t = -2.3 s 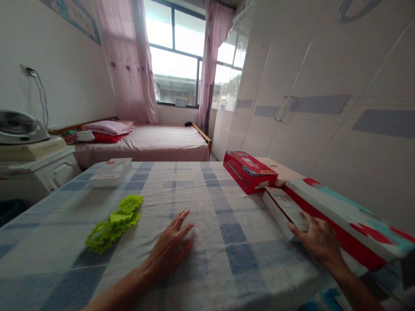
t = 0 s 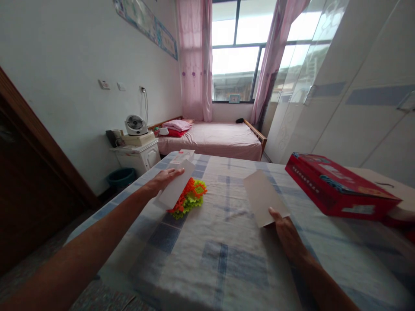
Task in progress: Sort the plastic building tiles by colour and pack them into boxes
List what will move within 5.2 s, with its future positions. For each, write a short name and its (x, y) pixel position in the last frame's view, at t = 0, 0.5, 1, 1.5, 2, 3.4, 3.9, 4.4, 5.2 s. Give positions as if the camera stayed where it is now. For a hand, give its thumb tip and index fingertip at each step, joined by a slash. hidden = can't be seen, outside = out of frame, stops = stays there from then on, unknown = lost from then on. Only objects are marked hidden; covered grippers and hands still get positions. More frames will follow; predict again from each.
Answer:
small white box base: (174, 186) (160, 176) (151, 168) (185, 178) (229, 211) (238, 209) (214, 180) (201, 164) (201, 164)
small white printed lid: (265, 197) (261, 199) (260, 200) (266, 195) (235, 207) (239, 201) (214, 174) (200, 159) (200, 159)
bunch of orange tiles: (184, 194) (175, 196) stops
left hand: (185, 171)/(184, 174) (167, 162)/(168, 169) (150, 154)/(152, 160) (168, 161)/(182, 161) (222, 188)/(235, 188) (216, 190)/(231, 193) (243, 220)/(249, 222) (244, 220)/(249, 224) (247, 219)/(247, 218)
right hand: (270, 206)/(263, 204) (268, 208)/(258, 210) (266, 210)/(258, 212) (269, 208)/(269, 191) (249, 229)/(237, 206) (254, 205)/(243, 199) unknown

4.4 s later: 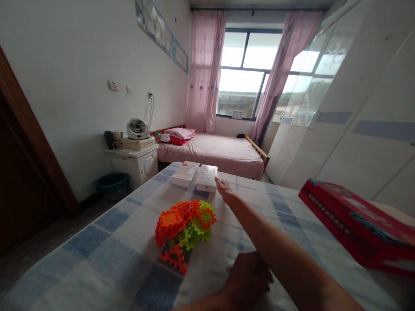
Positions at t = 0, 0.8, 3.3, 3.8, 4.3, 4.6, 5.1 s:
red shoebox base: hidden hidden outside outside outside outside (251, 205)
white, teal and red shoebox lid: hidden hidden hidden (306, 189) (298, 202) (298, 202) hidden
bunch of purple tiles: hidden hidden (313, 301) (316, 304) (304, 296) (297, 292) (257, 210)
left hand: (267, 269)/(274, 277) (275, 273)/(270, 268) (258, 236)/(247, 226) (258, 235)/(248, 228) unknown
right hand: (215, 176)/(213, 180) outside outside (305, 208)/(300, 198) (343, 241)/(321, 230) (371, 289)/(338, 281) (263, 201)/(270, 178)

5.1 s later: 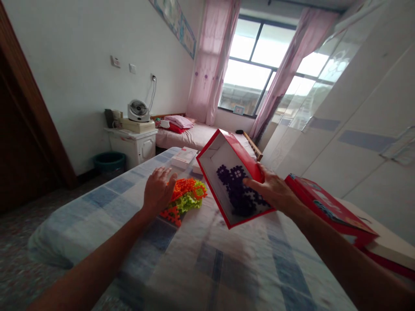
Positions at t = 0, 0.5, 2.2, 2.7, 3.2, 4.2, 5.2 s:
red shoebox base: (235, 177) (210, 171) (250, 201) (260, 175) (254, 175) (244, 174) (231, 171)
bunch of purple tiles: (240, 188) (208, 191) (194, 213) stops
left hand: (176, 175)/(173, 170) (175, 181)/(174, 175) (246, 213)/(233, 197) (250, 223)/(243, 212) (250, 240)/(254, 230) (251, 242)/(251, 231) (246, 242)/(248, 231)
right hand: (244, 177)/(253, 163) (210, 177)/(221, 152) (283, 205)/(268, 204) (283, 178)/(276, 177) unknown

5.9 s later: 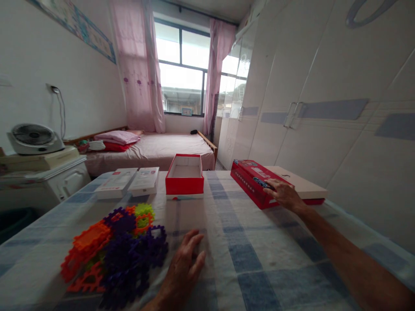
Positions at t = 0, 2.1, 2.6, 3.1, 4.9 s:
red box with hinged lid: (259, 182) (257, 234) (176, 251) (118, 246) (127, 235)
bunch of teal tiles: hidden (244, 223) (205, 213) (160, 225) (145, 239)
left hand: (201, 252)/(205, 237) (199, 269)/(206, 240) (176, 256)/(188, 243) (172, 237)/(172, 228) (178, 222)/(180, 212)
right hand: (265, 187)/(264, 181) (286, 159)/(279, 168) (177, 154)/(185, 156) (97, 152)/(114, 160) (115, 151)/(145, 156)

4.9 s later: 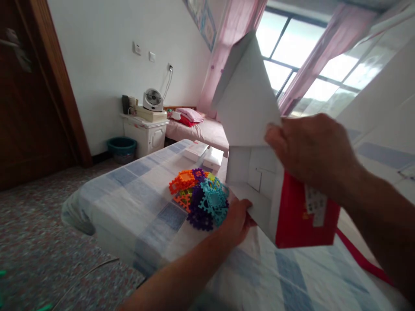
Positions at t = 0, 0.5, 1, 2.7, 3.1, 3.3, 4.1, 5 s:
red box with hinged lid: (276, 190) (289, 190) (295, 190) (290, 190) stops
cream box lid: (360, 242) (360, 242) (360, 242) (360, 242) (360, 242) (375, 242) (384, 256) (383, 250)
left hand: (256, 202)/(256, 195) (277, 226)/(280, 234) (270, 233)/(272, 233) (267, 234)/(263, 233) (268, 233)/(264, 233) (266, 233)/(263, 234) (274, 236)/(268, 235) (273, 235)/(267, 235)

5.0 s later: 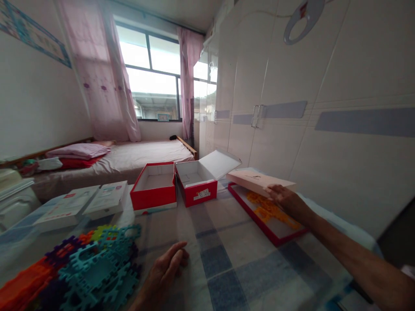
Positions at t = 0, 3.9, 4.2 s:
cream box lid: (259, 181) (260, 190) (260, 190)
shallow crimson box base: (267, 213) (243, 293) (242, 281)
left hand: (183, 250)/(189, 247) (207, 247)/(210, 249) (203, 244)/(208, 243)

